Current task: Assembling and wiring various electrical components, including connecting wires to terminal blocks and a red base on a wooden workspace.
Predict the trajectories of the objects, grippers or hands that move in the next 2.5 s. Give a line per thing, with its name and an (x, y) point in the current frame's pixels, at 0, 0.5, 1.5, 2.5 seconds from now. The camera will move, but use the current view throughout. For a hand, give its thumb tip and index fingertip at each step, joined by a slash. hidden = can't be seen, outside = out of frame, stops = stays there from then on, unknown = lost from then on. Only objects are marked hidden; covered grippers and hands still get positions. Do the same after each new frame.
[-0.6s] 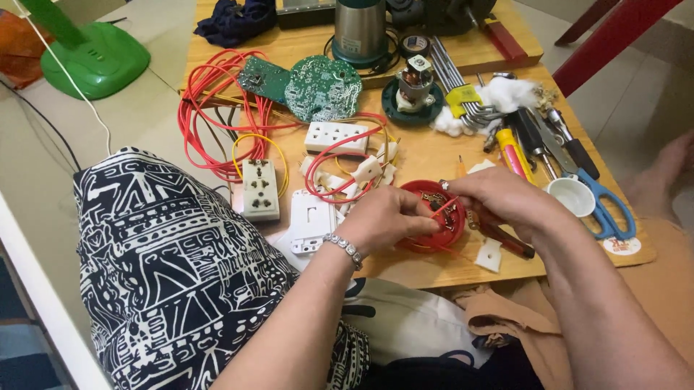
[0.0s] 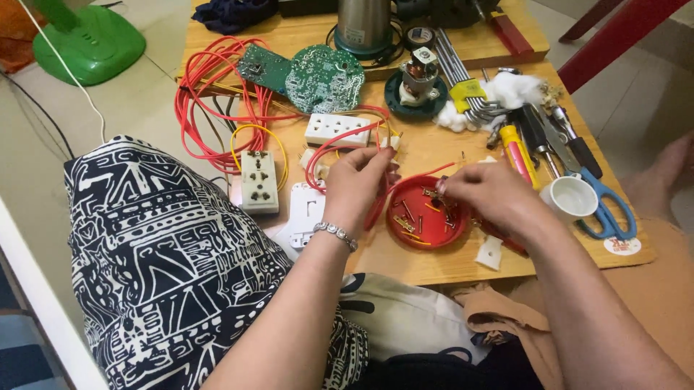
red wire with stripped end: (388, 190) (387, 197) (403, 208) (406, 215)
small metal terminal piece: (439, 195) (435, 210) (436, 176) (422, 177)
left hand: (398, 152)/(396, 155) (396, 163)/(377, 144) (411, 178)/(413, 167) (422, 174)/(415, 169)
right hand: (442, 188)/(445, 191) (442, 215)/(437, 209) (441, 173)/(440, 177) (423, 171)/(431, 171)

